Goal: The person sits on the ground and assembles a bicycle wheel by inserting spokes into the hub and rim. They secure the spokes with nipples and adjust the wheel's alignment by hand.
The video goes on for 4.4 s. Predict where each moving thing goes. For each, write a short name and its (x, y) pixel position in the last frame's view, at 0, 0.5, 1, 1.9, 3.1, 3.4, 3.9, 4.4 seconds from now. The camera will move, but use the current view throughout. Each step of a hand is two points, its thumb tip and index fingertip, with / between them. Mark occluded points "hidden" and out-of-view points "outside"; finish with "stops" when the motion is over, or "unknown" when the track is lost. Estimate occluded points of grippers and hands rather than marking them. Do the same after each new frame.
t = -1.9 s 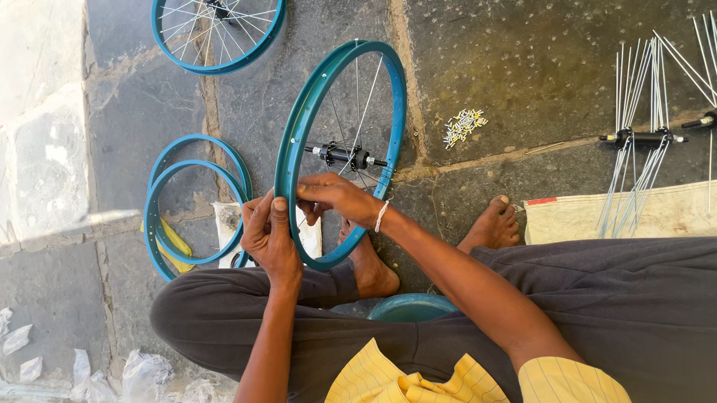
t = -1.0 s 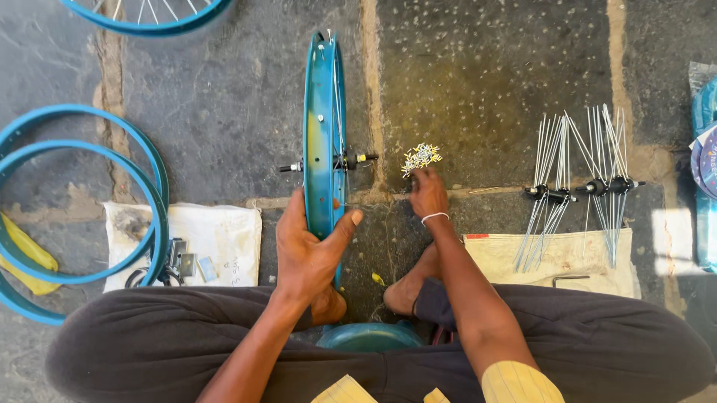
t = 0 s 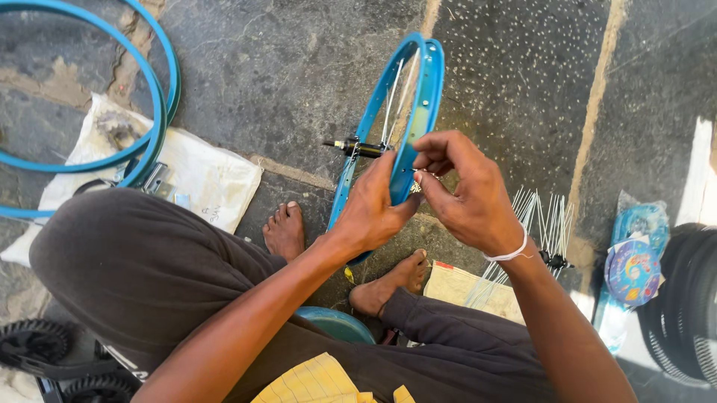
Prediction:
blue bicycle wheel, partly laced with black hub and spokes: (389, 149) (383, 152) (382, 147) (401, 153) (393, 142) stops
left hand: (420, 197)/(411, 159) (422, 201)/(412, 168) (380, 162)/(373, 128) (358, 165)/(355, 133) (346, 153)/(346, 125) (350, 150)/(351, 122) (408, 152)/(397, 122) (408, 155)/(401, 128)
right hand: (415, 173)/(417, 146) (413, 171)/(412, 144) (379, 156)/(359, 147) (349, 169)/(329, 153) (345, 154)/(323, 141) (356, 147)/(355, 133) (328, 158)/(319, 139) (334, 167)/(346, 156)

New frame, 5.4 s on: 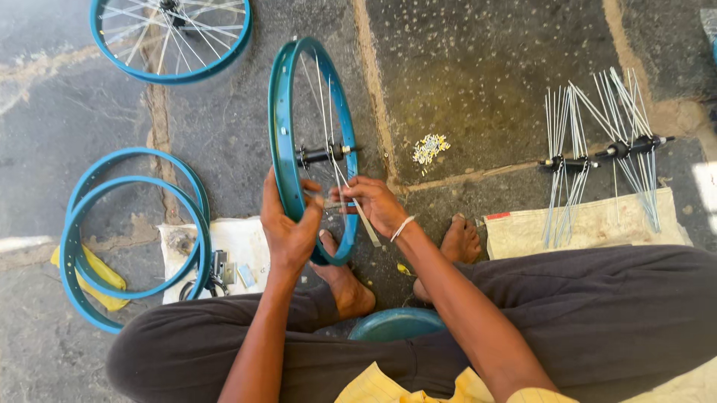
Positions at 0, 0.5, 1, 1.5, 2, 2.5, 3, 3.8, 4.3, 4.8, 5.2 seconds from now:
blue bicycle wheel, partly laced with black hub and spokes: (314, 152) (318, 142) (317, 148) (311, 147) (311, 145) (311, 144) (307, 138) (317, 160) (328, 145) (311, 164) (314, 166)
left hand: (319, 194)/(287, 160) (337, 194)/(305, 167) (336, 194)/(306, 168) (327, 188)/(297, 162) (330, 191)/(304, 167) (330, 190)/(305, 166) (324, 188)/(301, 161) (346, 190)/(327, 178) (356, 178)/(337, 171) (361, 183)/(343, 164) (366, 186)/(349, 169)
right hand: (348, 189)/(345, 195) (324, 183)/(334, 178) (338, 171)/(346, 172) (342, 191)/(349, 174) (344, 179)/(350, 176) (341, 177)/(346, 167) (339, 190)/(344, 180) (434, 178)/(437, 171) (434, 134)/(438, 142) (326, 173)/(314, 152) (336, 173)/(324, 155)

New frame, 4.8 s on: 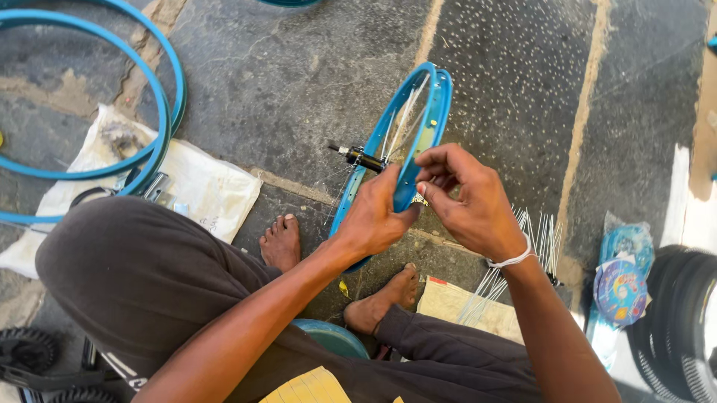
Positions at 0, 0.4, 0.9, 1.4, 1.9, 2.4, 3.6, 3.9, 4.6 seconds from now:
blue bicycle wheel, partly laced with black hub and spokes: (391, 166) (384, 168) (389, 169) (397, 168) (395, 167) (394, 167) (412, 166) (396, 160) (389, 167)
left hand: (419, 205)/(409, 181) (421, 210)/(408, 188) (420, 208)/(412, 185) (424, 211)/(414, 188) (425, 208)/(414, 190) (428, 212)/(418, 186) (432, 208)/(410, 184) (422, 191)/(394, 190) (427, 208)/(414, 181)
right hand: (417, 185)/(418, 162) (413, 187)/(411, 167) (415, 191)/(417, 181) (417, 193)/(420, 184) (420, 194)/(420, 184) (420, 195)/(423, 182) (405, 215)/(409, 211) (407, 216)/(411, 212) (426, 187)/(432, 167)

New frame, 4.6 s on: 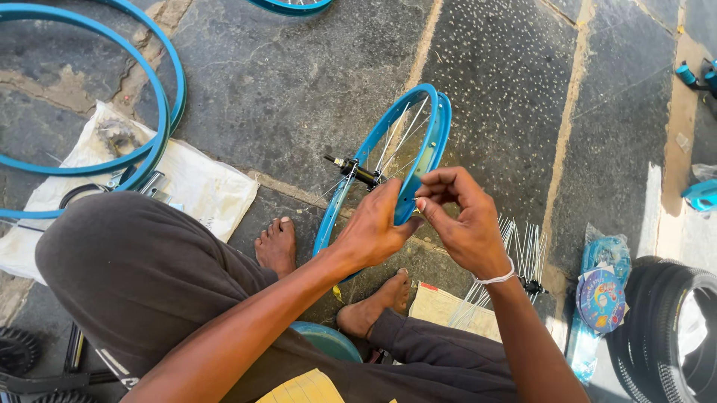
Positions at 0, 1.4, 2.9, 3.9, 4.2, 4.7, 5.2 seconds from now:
blue bicycle wheel, partly laced with black hub and spokes: (384, 180) (318, 192) (355, 156) (346, 152) (352, 153) (351, 154) (345, 139)
left hand: (421, 221)/(408, 194) (326, 222)/(323, 232) (294, 160)/(290, 139) (287, 156)/(285, 135) (292, 157)/(290, 133) (291, 157)/(286, 135) (318, 146)/(302, 129)
right hand: (420, 201)/(426, 181) (326, 182)/(327, 182) (295, 171)/(278, 157) (282, 155)/(265, 157) (294, 158)/(270, 152) (316, 150)/(307, 150) (374, 93)/(372, 73)

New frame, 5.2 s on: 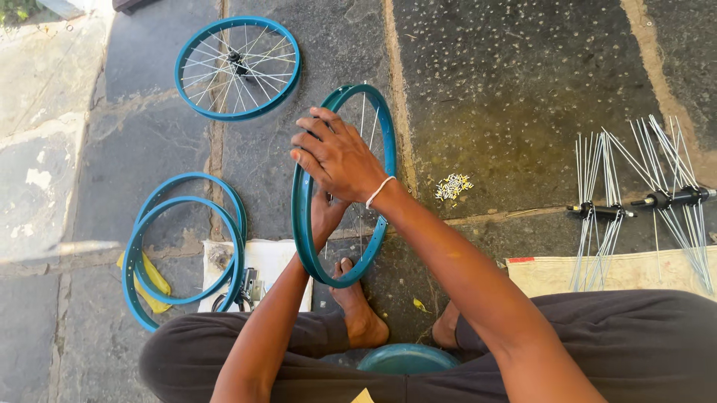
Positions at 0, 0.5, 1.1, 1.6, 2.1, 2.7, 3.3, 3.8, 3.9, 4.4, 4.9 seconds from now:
blue bicycle wheel, partly laced with black hub and spokes: (344, 186) (348, 183) (347, 181) (355, 160) (359, 163) (363, 163) (363, 158) (353, 168) (343, 174) (340, 187) (344, 190)
left hand: (348, 196)/(334, 190) (307, 195)/(314, 189) (296, 148)/(319, 159) (359, 197)/(343, 178) (364, 199)/(353, 178) (360, 195)/(350, 179) (364, 195)/(352, 181) (364, 200)/(345, 183) (357, 206)/(337, 195) (366, 212)/(351, 200) (375, 204)/(361, 192)
right hand: (295, 158)/(296, 142) (304, 157)/(302, 142) (314, 125)/(308, 109) (383, 190)/(372, 193) (374, 198)/(375, 181) (395, 190)/(397, 186) (381, 198)/(390, 198) (401, 190)/(404, 180) (455, 204)/(460, 196) (465, 222)/(470, 214) (363, 181)/(360, 174)

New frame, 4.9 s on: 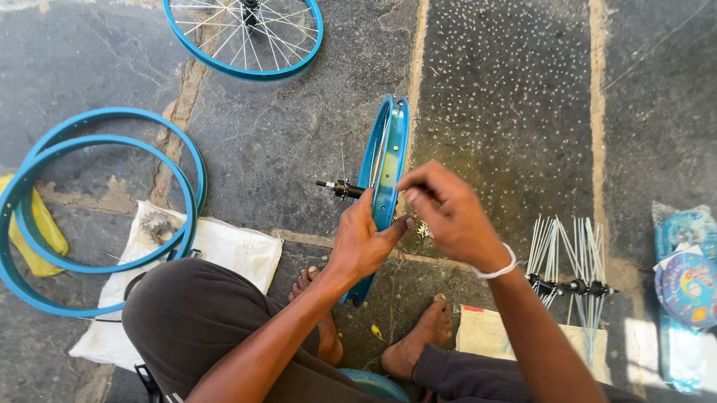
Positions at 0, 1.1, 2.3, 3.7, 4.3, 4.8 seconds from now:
blue bicycle wheel, partly laced with black hub and spokes: (376, 197) (357, 196) (376, 182) (420, 147) (407, 209) (412, 203)
left hand: (408, 220)/(391, 203) (360, 191)/(356, 169) (327, 191)/(327, 175) (401, 195)/(388, 177) (405, 250)/(395, 217) (418, 255)/(406, 236)
right hand: (410, 196)/(405, 188) (365, 202)/(356, 189) (323, 196)/(310, 202) (455, 243)/(462, 237) (448, 246)/(455, 243) (464, 202)/(461, 202)

